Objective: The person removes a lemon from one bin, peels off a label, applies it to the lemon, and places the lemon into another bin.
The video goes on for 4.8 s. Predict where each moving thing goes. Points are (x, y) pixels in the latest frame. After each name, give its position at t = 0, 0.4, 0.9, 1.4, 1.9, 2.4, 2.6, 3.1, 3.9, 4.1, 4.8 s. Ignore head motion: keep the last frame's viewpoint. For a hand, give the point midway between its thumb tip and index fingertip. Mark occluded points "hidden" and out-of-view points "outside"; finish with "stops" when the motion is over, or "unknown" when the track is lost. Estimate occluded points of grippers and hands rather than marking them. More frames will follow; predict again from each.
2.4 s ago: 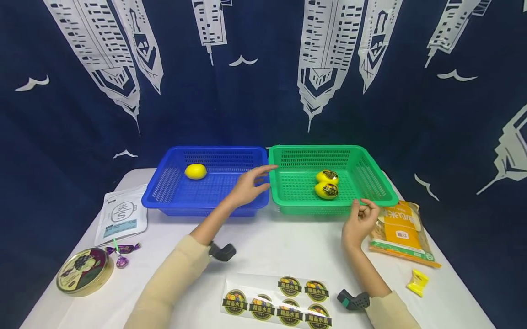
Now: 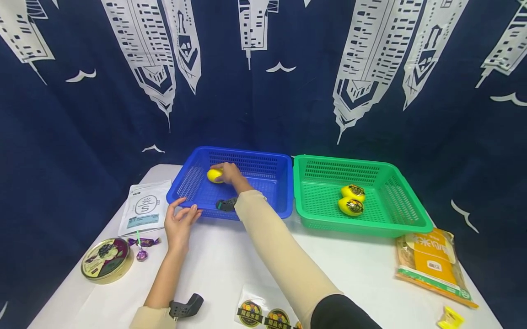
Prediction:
yellow lemon: (216, 175) (214, 172) (222, 170) (283, 240) (289, 260) (289, 258) (289, 258) (289, 252) stops
round black and gold label: (309, 303) (309, 303) (309, 303) (309, 303) (309, 303) (309, 303) (309, 303) (309, 303) (306, 298) (311, 283) (298, 255)
white sheet of round labels: (276, 314) (276, 314) (276, 314) (276, 314) (276, 314) (276, 314) (276, 314) (302, 324) (293, 315) (290, 315) (288, 312)
left hand: (196, 202) (196, 202) (196, 202) (197, 202) (196, 202) (265, 242) (281, 264) (288, 291) (284, 288) (279, 285) (296, 253)
right hand: (219, 174) (215, 171) (226, 172) (286, 242) (292, 261) (295, 257) (298, 257) (317, 281) (318, 289) (325, 278) (307, 248)

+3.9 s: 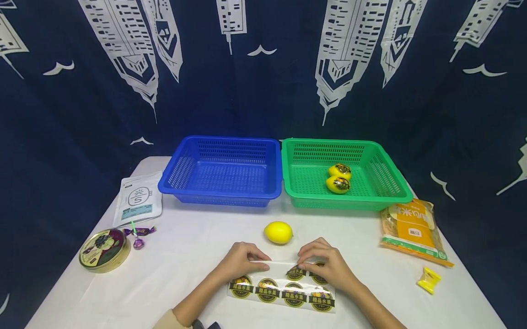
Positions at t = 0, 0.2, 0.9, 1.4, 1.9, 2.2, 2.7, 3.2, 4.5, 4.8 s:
round black and gold label: (296, 272) (300, 259) (287, 234) (282, 234) stops
left hand: (275, 265) (270, 262) (285, 233) stops
right hand: (306, 263) (312, 253) (295, 226) (288, 225) (286, 226) (288, 225) (284, 232) (286, 234) (289, 229) (289, 229)

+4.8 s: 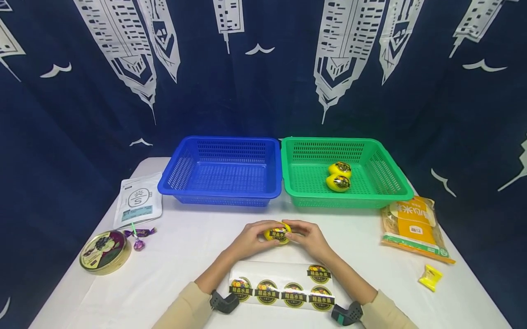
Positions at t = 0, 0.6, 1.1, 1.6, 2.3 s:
yellow lemon: (278, 234) (278, 234) (283, 226) (317, 149) hidden
round black and gold label: (278, 235) (279, 234) (283, 226) (318, 149) hidden
left hand: (287, 235) (286, 234) (291, 223) (325, 149) unknown
right hand: (289, 228) (314, 214) (376, 194) (377, 195) unknown

